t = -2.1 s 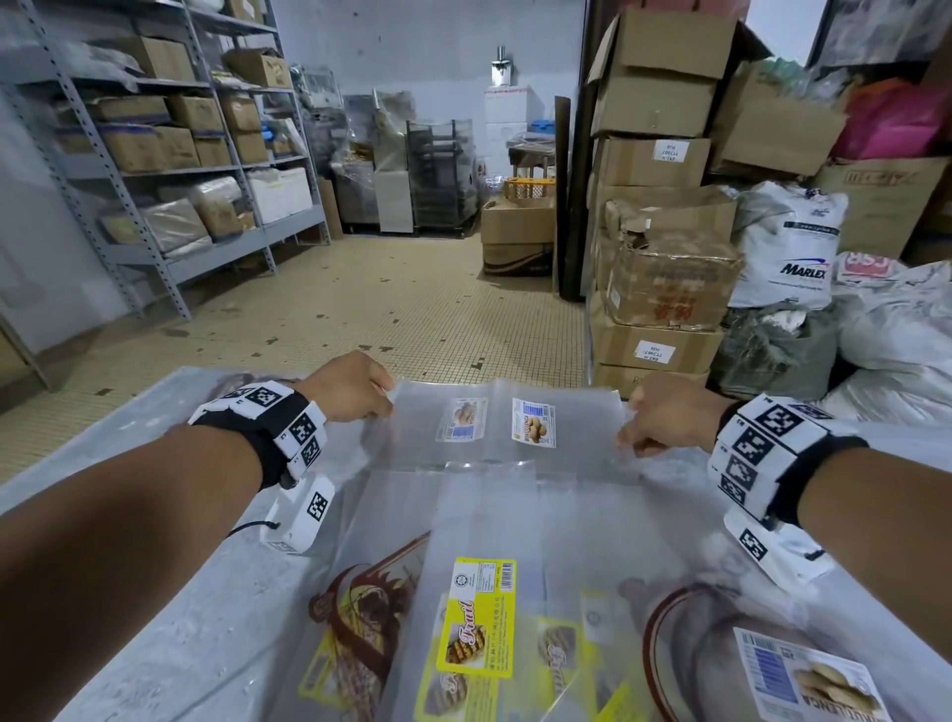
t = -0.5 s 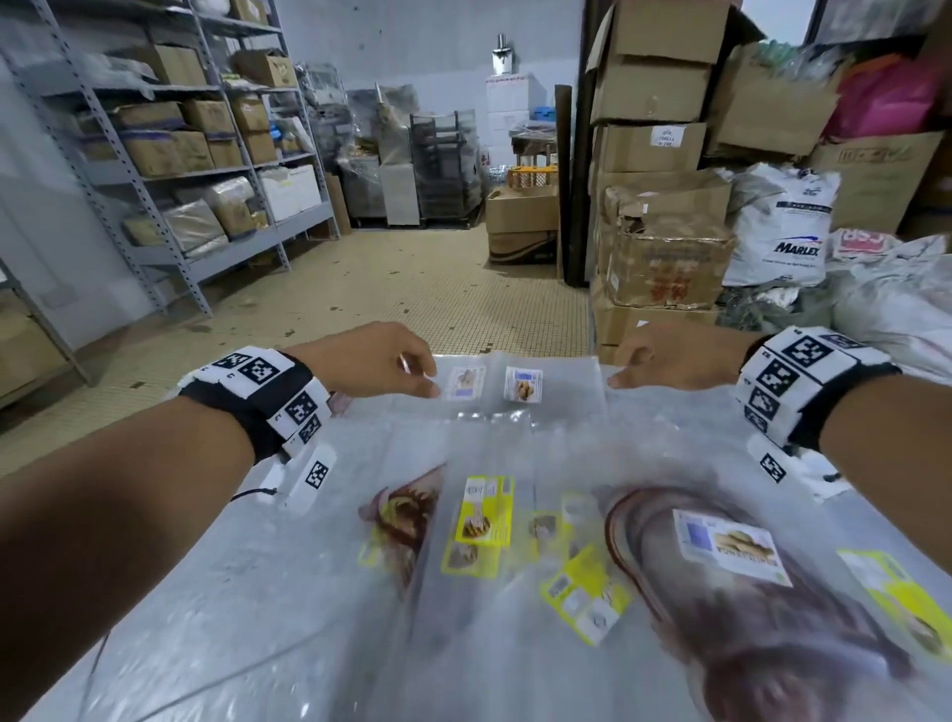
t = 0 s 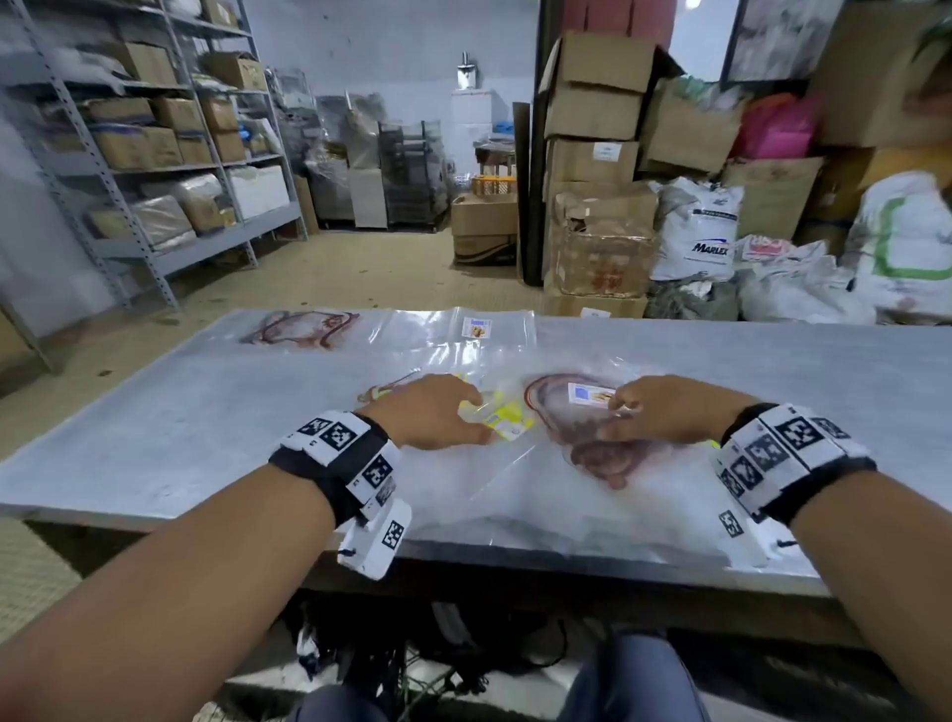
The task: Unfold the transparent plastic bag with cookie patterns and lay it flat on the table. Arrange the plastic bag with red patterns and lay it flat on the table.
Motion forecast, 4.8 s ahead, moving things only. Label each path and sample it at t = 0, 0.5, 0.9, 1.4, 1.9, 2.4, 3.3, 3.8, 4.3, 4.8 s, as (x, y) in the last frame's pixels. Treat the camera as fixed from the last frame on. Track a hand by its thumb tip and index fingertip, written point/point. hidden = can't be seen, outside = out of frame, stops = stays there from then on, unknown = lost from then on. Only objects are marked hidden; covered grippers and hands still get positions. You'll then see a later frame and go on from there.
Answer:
transparent bag with cookie label: (562, 406) (552, 416) (554, 407) (526, 380) (474, 301) (448, 305) (462, 329) stops
bunch of red-patterned plastic bags: (595, 432) (595, 432) (595, 432) (595, 432) (595, 432) (595, 432) (595, 432) (595, 432) (595, 432) (557, 422)
left hand: (494, 436)/(480, 405) (525, 426)/(490, 452) (540, 408)/(519, 419) (485, 357)/(504, 355) (383, 264)/(394, 269) (378, 263)/(387, 270) (417, 340)/(423, 328) (437, 333)/(429, 336) (510, 430)/(468, 443) (520, 424)/(496, 426)
right hand: (595, 432)/(611, 422) (578, 470)/(586, 464) (568, 456)/(572, 451) (563, 355)/(570, 354) (550, 264)/(545, 265) (514, 288)/(508, 272) (503, 339)/(503, 325) (517, 323)/(521, 318) (593, 437)/(628, 434) (574, 461)/(595, 463)

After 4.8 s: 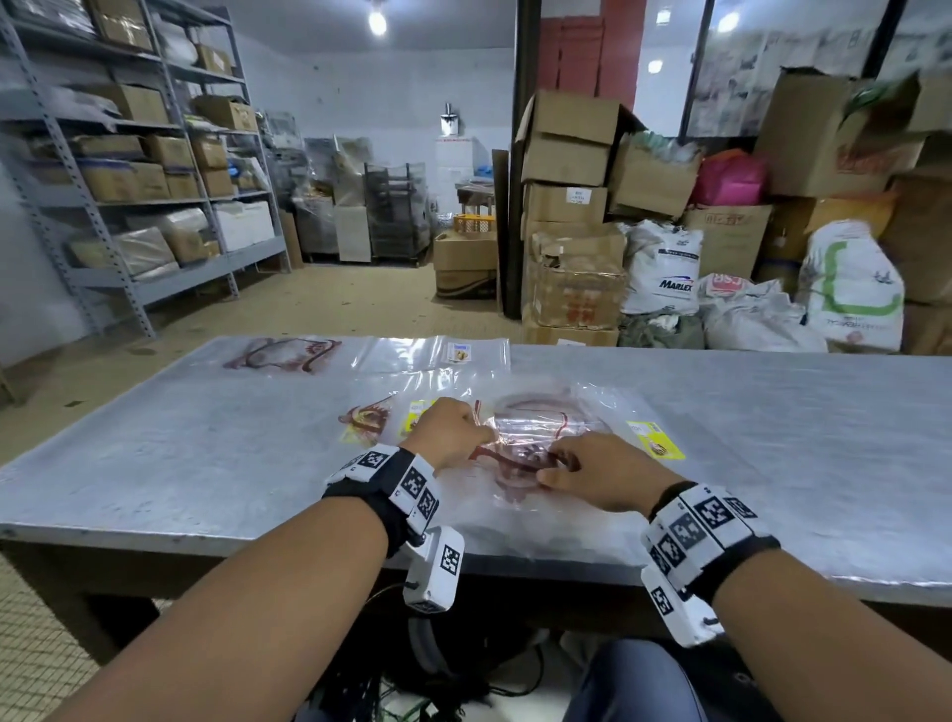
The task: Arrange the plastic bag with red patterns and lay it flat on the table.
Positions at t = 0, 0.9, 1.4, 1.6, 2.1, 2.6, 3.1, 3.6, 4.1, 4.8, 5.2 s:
bunch of red-patterned plastic bags: (528, 442) (502, 442) (477, 453) (476, 453) (452, 442) (437, 456) (447, 470) (458, 453) (467, 437) (518, 401) (521, 400)
left hand: (491, 440)/(469, 442) (472, 423)/(469, 410) (453, 412)/(441, 419) (449, 420)/(440, 419) (439, 395)/(434, 373) (424, 409)/(428, 392) (434, 429)/(431, 414) (426, 418)/(424, 408) (435, 408)/(426, 399) (429, 332)/(404, 297) (462, 343)/(479, 294)
right hand: (541, 474)/(560, 476) (560, 438)/(561, 443) (560, 448)/(565, 452) (563, 442)/(552, 437) (560, 432)/(554, 428) (555, 457)/(560, 430) (557, 448)/(584, 442) (559, 420)/(566, 387) (534, 382)/(538, 389) (514, 334)/(504, 325) (497, 340)/(476, 332)

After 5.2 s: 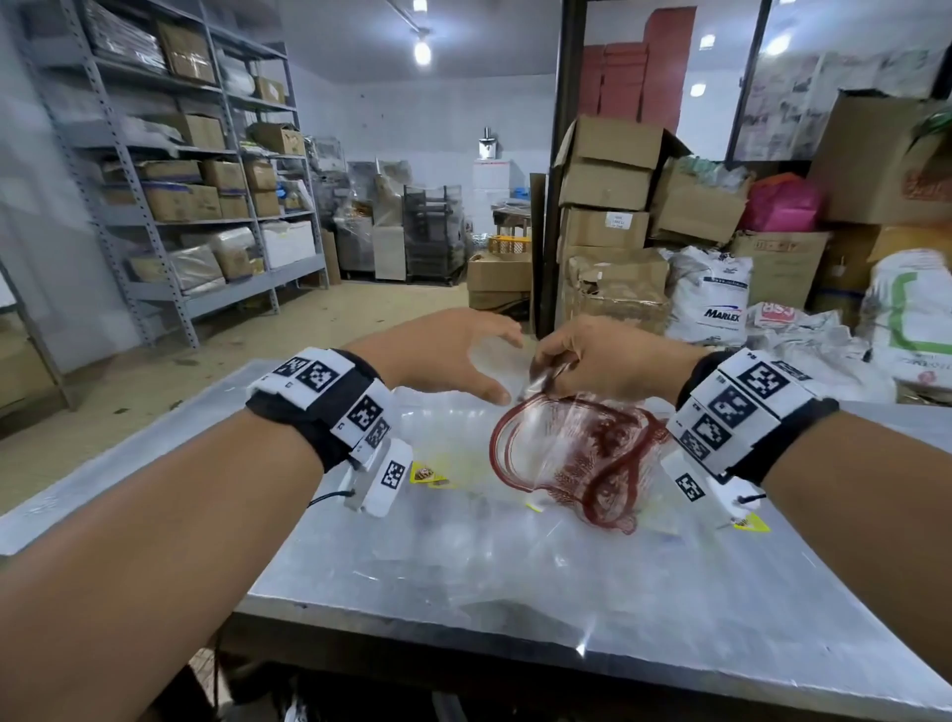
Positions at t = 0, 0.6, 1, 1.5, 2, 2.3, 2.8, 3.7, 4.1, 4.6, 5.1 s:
bunch of red-patterned plastic bags: (565, 451) (581, 455) (555, 451) (523, 433) (519, 442) (516, 444) (517, 444) (495, 445) (493, 454) (501, 362) (526, 441)
left hand: (507, 396)/(526, 341) (536, 415)/(541, 394) (512, 395)/(500, 386) (459, 394)/(448, 387) (424, 414)/(426, 394) (406, 411)/(391, 378) (406, 411)/(405, 405) (382, 418)/(382, 410) (383, 433)/(381, 423) (385, 360)/(380, 357) (422, 435)/(421, 425)
right hand: (546, 393)/(524, 384) (558, 397)/(544, 393) (560, 392)/(552, 380) (603, 379)/(605, 381) (594, 386)/(603, 387) (593, 387)/(605, 384) (597, 382)/(609, 390) (589, 396)/(585, 402) (574, 414)/(582, 416) (602, 349)/(610, 347) (613, 440)/(626, 423)

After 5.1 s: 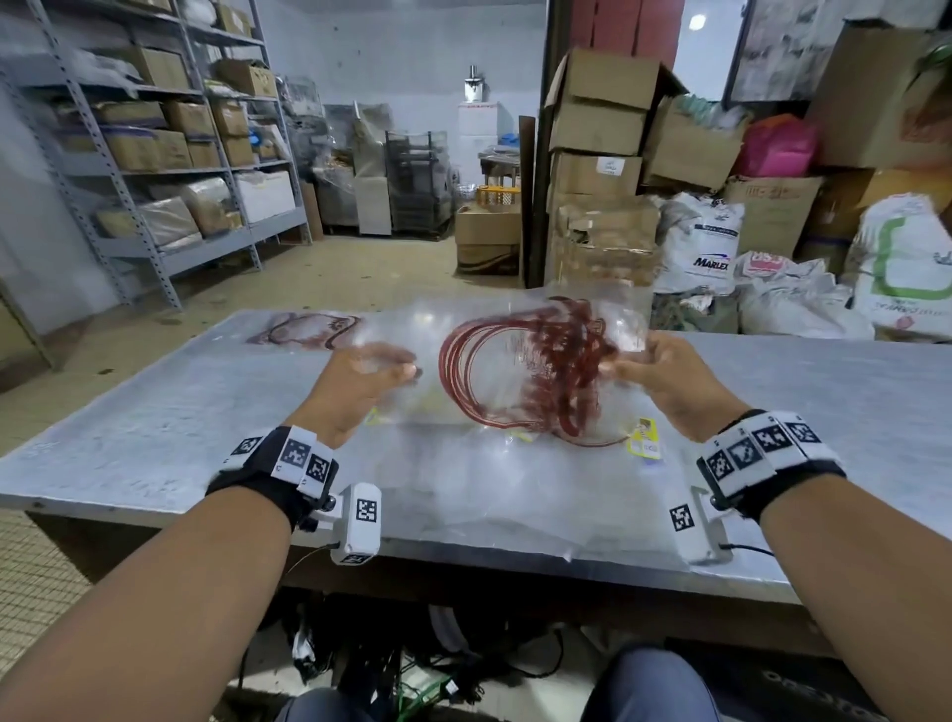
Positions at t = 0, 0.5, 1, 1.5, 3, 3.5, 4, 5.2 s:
bunch of red-patterned plastic bags: (518, 372) (539, 337) (581, 357) (744, 461) (743, 466) (746, 459) (748, 460) (760, 444)
single red-patterned plastic bag: (583, 426) (583, 426) (603, 415) (622, 405) (633, 378) (733, 337) (668, 394) hidden
left hand: (415, 369)/(414, 359) (430, 340)/(430, 322) (479, 353)/(476, 340) (577, 403)/(569, 381) (557, 363)/(556, 363) (617, 301)/(650, 296) (589, 374)/(602, 348) (777, 405)/(747, 365)
right hand: (601, 369)/(615, 353) (631, 300)/(644, 290) (668, 320)/(667, 321) (807, 406)/(803, 388) (791, 401)/(793, 406) (797, 391)/(795, 394) (795, 394)/(794, 396) (831, 388)/(822, 392)

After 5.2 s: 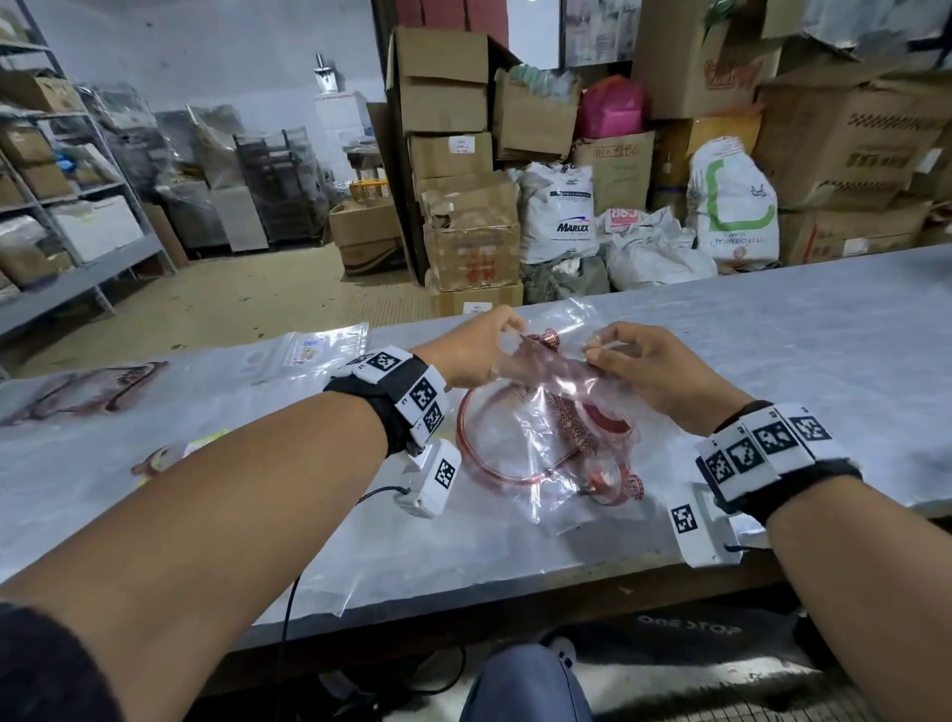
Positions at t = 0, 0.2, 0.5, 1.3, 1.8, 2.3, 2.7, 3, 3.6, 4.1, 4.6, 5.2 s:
bunch of red-patterned plastic bags: (543, 424) (550, 423) (538, 390) (578, 349) (560, 353) (273, 362) outside outside outside outside outside outside
left hand: (550, 381)/(530, 342) (548, 385)/(539, 365) (542, 357)/(544, 342) (518, 343)/(522, 334) (470, 324)/(459, 319) (152, 336)/(158, 328) outside outside outside outside outside outside
right hand: (588, 354)/(585, 360) (596, 348)/(589, 355) (577, 382)/(589, 320) (669, 298)/(668, 310) (664, 307)/(660, 314) (371, 292)/(371, 299) (34, 382)/(23, 387) (1, 447)/outside outside outside outside outside

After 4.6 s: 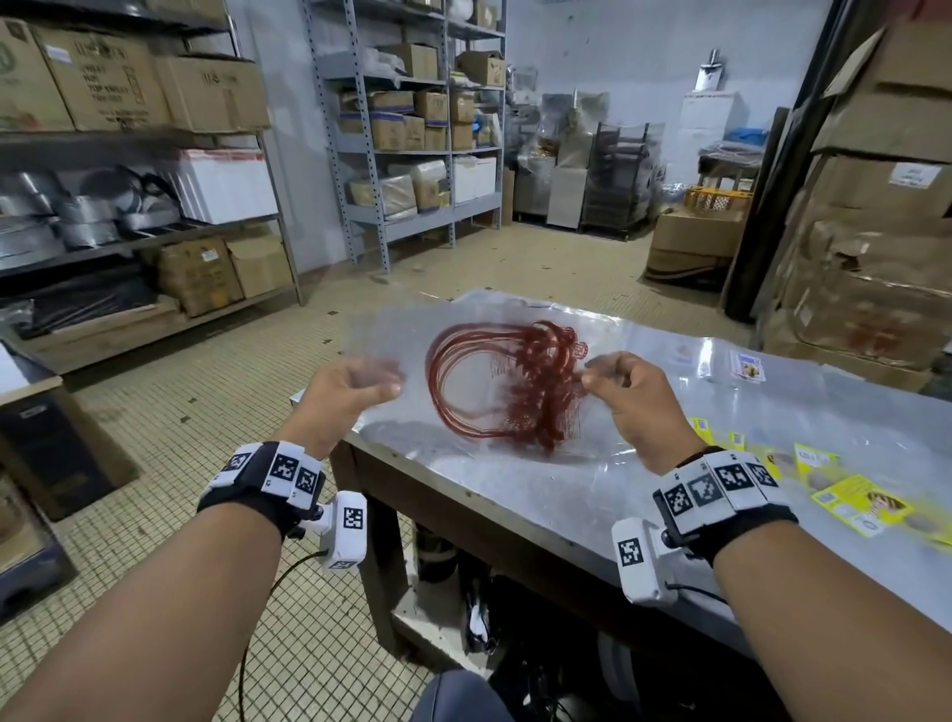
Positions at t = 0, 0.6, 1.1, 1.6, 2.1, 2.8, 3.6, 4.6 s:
bunch of red-patterned plastic bags: (498, 383) (496, 379) (479, 373) (478, 361) (488, 347) (486, 411) (450, 414) (428, 432)
left hand: (402, 391)/(403, 377) (404, 374)/(400, 364) (387, 363)/(388, 358) (386, 354)/(387, 351) (383, 341)/(390, 333) (398, 397)/(393, 403) (368, 398)/(365, 404) (334, 433)/(337, 434)
right hand: (579, 377)/(583, 370) (567, 372)/(573, 362) (551, 363)/(553, 357) (555, 349)/(557, 343) (585, 301)/(580, 289) (575, 362)/(585, 353) (544, 440)/(561, 436) (525, 416)/(533, 418)

